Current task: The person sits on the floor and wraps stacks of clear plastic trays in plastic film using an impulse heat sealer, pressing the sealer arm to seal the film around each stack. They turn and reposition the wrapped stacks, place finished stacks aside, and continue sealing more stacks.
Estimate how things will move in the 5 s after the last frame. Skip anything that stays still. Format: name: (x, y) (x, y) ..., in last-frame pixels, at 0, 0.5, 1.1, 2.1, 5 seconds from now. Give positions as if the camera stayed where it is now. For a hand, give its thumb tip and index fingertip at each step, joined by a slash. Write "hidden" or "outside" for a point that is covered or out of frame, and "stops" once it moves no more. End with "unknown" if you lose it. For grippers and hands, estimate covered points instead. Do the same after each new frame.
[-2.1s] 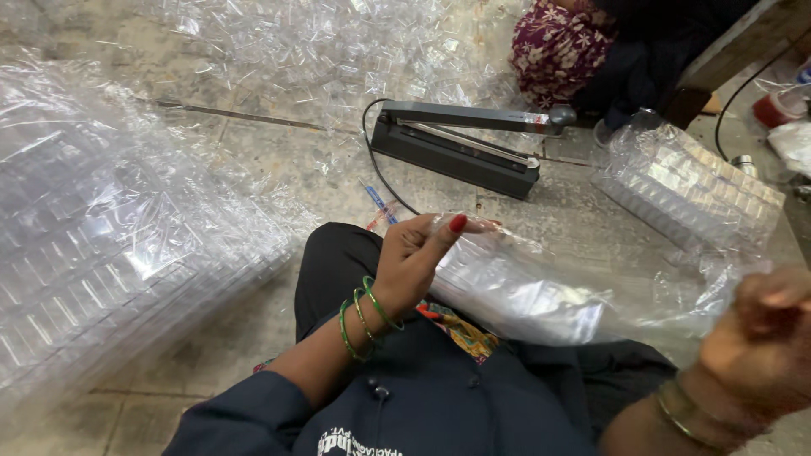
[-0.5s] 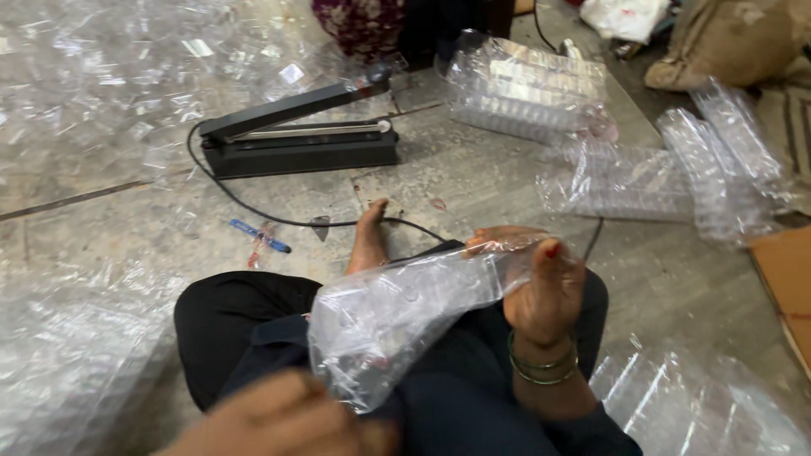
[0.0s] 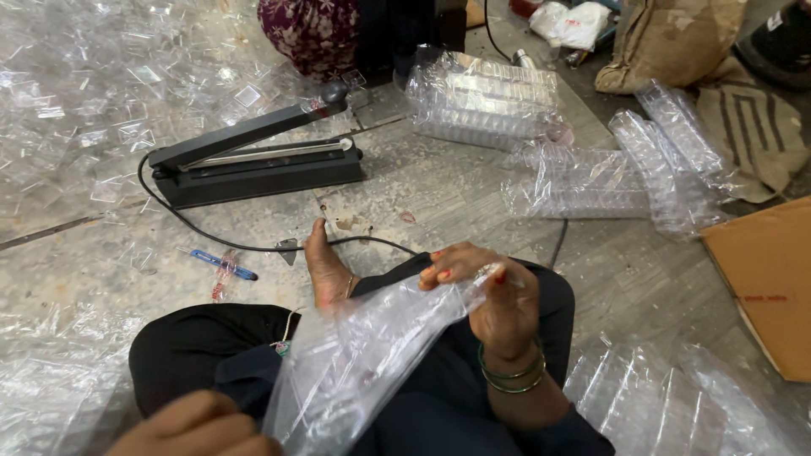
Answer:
bagged stack of clear plastic trays: (361, 355) (348, 339) (381, 328) (352, 228) (307, 242)
dark grey impulse heat sealer: (256, 158) (256, 158) (256, 158) (256, 158) (263, 176)
left hand: outside/(264, 451) (211, 449)/(183, 425) (305, 371)/(312, 336) (251, 124)/(249, 126) (239, 143)/(218, 143)
right hand: (505, 277)/(451, 279) (492, 289)/(446, 284) (514, 268)/(463, 265) (402, 286)/(400, 261) (378, 174)/(392, 158)

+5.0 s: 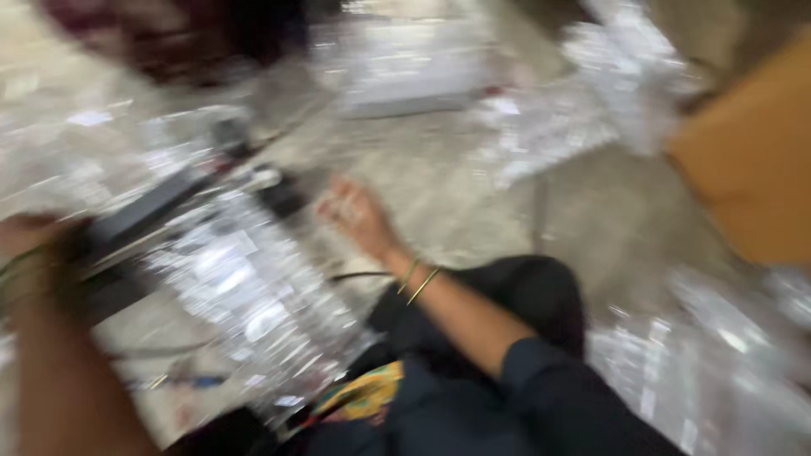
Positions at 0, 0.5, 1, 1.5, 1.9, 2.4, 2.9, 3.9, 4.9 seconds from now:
bagged stack of clear plastic trays: (260, 298) (300, 279) (305, 279) (300, 282) (304, 283) (305, 292) (315, 288) (300, 273) (285, 267)
dark grey impulse heat sealer: (165, 228) (168, 221) (182, 218) (184, 216) (185, 216) (170, 232) (180, 230) (164, 227) (163, 240)
left hand: (108, 214)/(76, 227) (136, 193)/(109, 200) (143, 195)/(115, 202) (145, 192)/(122, 200) (152, 195)/(129, 201) (152, 200)/(127, 207) (159, 199)/(137, 205) (245, 283)/(199, 305) outside/(155, 404)
right hand: (323, 211)/(330, 176) (218, 98)/(233, 112) (267, 109)/(266, 109) (358, 316)/(353, 298) (361, 310)/(359, 286) (200, 110)/(233, 122) (229, 115)/(248, 135) (225, 96)/(240, 93) (356, 320)/(321, 265)

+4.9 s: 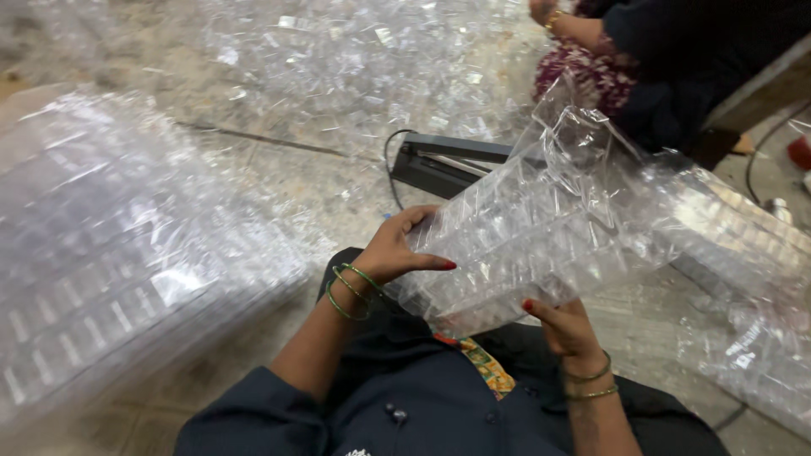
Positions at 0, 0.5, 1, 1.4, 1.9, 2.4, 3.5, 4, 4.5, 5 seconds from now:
bagged stack of clear plastic trays: (526, 241) (508, 204) (312, 222) outside (140, 283) stops
bagged stack of clear plastic trays: (754, 355) (754, 355) (754, 355) (754, 355) (754, 355) (754, 355) (801, 378) (732, 366) (590, 307) (550, 344)
left hand: (448, 267)/(446, 218) (390, 278)/(367, 237) (145, 326)/(87, 283) outside outside (202, 289)/(166, 270) (440, 363)/(438, 343) (451, 347)/(452, 292) (496, 306)/(496, 262) (511, 284)/(511, 271)
right hand: (529, 306)/(539, 262) (531, 278)/(521, 237) (364, 302)/(356, 292) (135, 348)/(145, 355) (288, 342)/(280, 343) (679, 297)/(668, 295) outside/(795, 382) outside (750, 314)/(731, 350) (746, 386)/(749, 387)

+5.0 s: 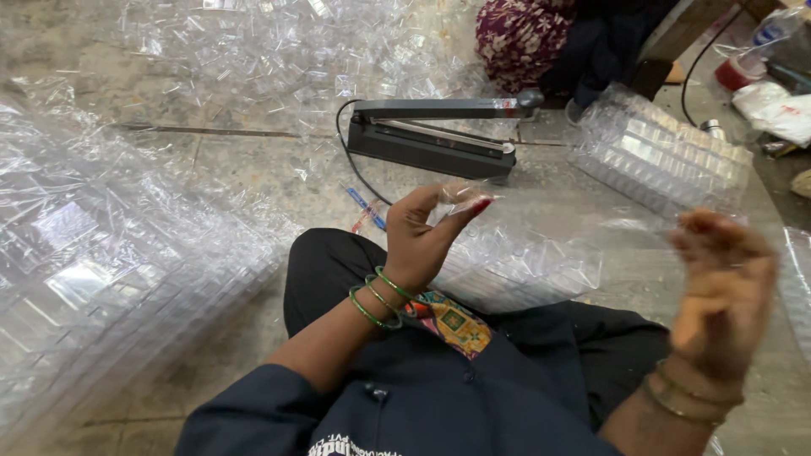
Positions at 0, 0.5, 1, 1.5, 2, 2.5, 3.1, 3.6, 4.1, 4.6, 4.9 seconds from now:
bagged stack of clear plastic trays: (522, 260) (536, 265) (532, 231) (541, 222) (501, 238) (456, 218) (461, 216) (464, 227) (461, 229) (461, 230) (463, 221)
left hand: (479, 211)/(477, 199) (492, 212)/(486, 200) (579, 101)/(536, 99) (565, 113)/(556, 100) (505, 124)/(489, 120) (441, 114)/(414, 110) (437, 116)/(418, 113) (438, 127)/(424, 125) (436, 128)/(423, 125) (436, 128)/(424, 125) (442, 107)/(424, 96)
right hand: (693, 262)/(696, 265) (616, 302)/(628, 245) (513, 292)/(516, 272) (552, 264)/(546, 257) (535, 266)/(524, 261) (492, 234)/(481, 227) (545, 87)/(538, 104) (525, 122)/(518, 134) (522, 124)/(520, 140) (522, 122)/(519, 139) (524, 112)/(531, 129)

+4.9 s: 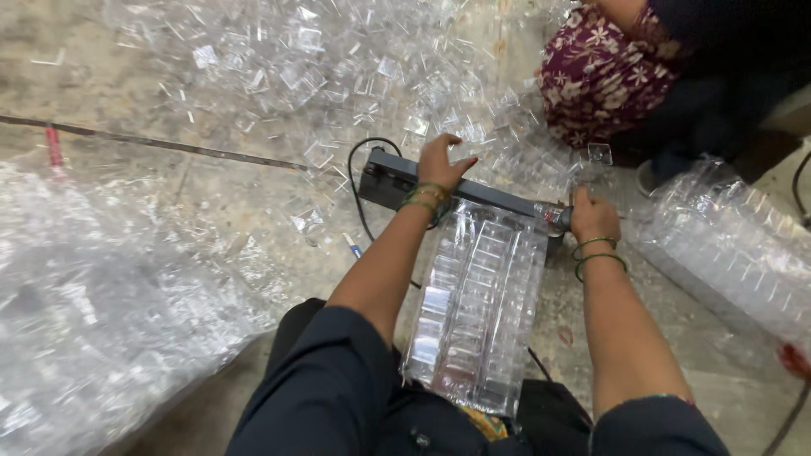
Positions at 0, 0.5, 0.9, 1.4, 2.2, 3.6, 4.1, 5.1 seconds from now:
bagged stack of clear plastic trays: (478, 308) (478, 296) (493, 299) (439, 361) (149, 280) (17, 339) stops
bagged stack of clear plastic trays: (735, 247) (735, 247) (735, 247) (735, 247) (735, 247) (735, 247) (735, 247) (771, 311)
dark grey impulse heat sealer: (463, 203) (453, 243) stops
left hand: (476, 161)/(456, 143) (454, 282)/(426, 292) (442, 329)/(431, 293) outside/(262, 403) outside outside (363, 356)/(356, 341) (431, 400)/(393, 326)
right hand: (579, 179)/(584, 196) (524, 296)/(522, 278) (538, 348)/(547, 303) (473, 427)/(469, 351) outside/(78, 450) (610, 315)/(626, 303) (636, 273)/(696, 263) outside

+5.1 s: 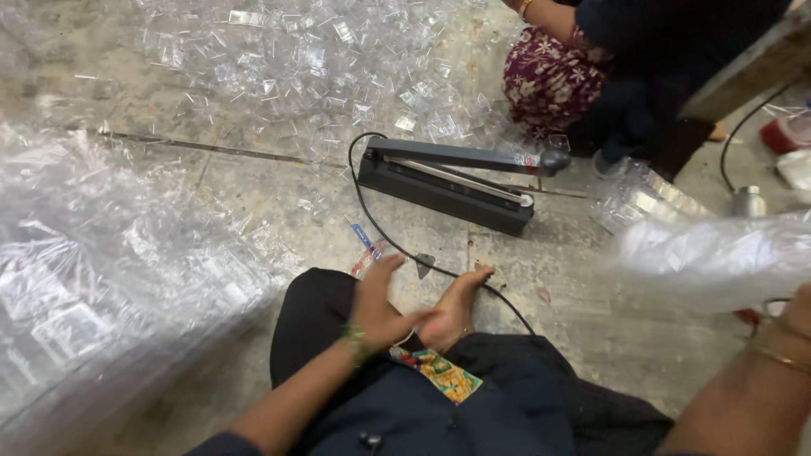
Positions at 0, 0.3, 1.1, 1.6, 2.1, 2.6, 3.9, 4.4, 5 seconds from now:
bagged stack of clear plastic trays: (716, 260) (588, 367) (577, 352) (512, 384) (430, 434) (391, 407) (496, 371) (504, 287) (512, 307)
left hand: (439, 318)/(405, 258) outside/(493, 326) (485, 360)/(497, 351) (424, 360)/(438, 355) (384, 324)/(397, 323) (267, 435)/(264, 316) (438, 341)/(452, 328) (549, 163)/(517, 165) (570, 190)/(560, 177)
right hand: outside (712, 266)/(706, 271) (741, 340)/(730, 337) (718, 383)/(698, 382) (580, 443)/(594, 401) outside/(444, 447) (479, 412)/(500, 356) (509, 352)/(513, 331) (529, 350)/(530, 332)

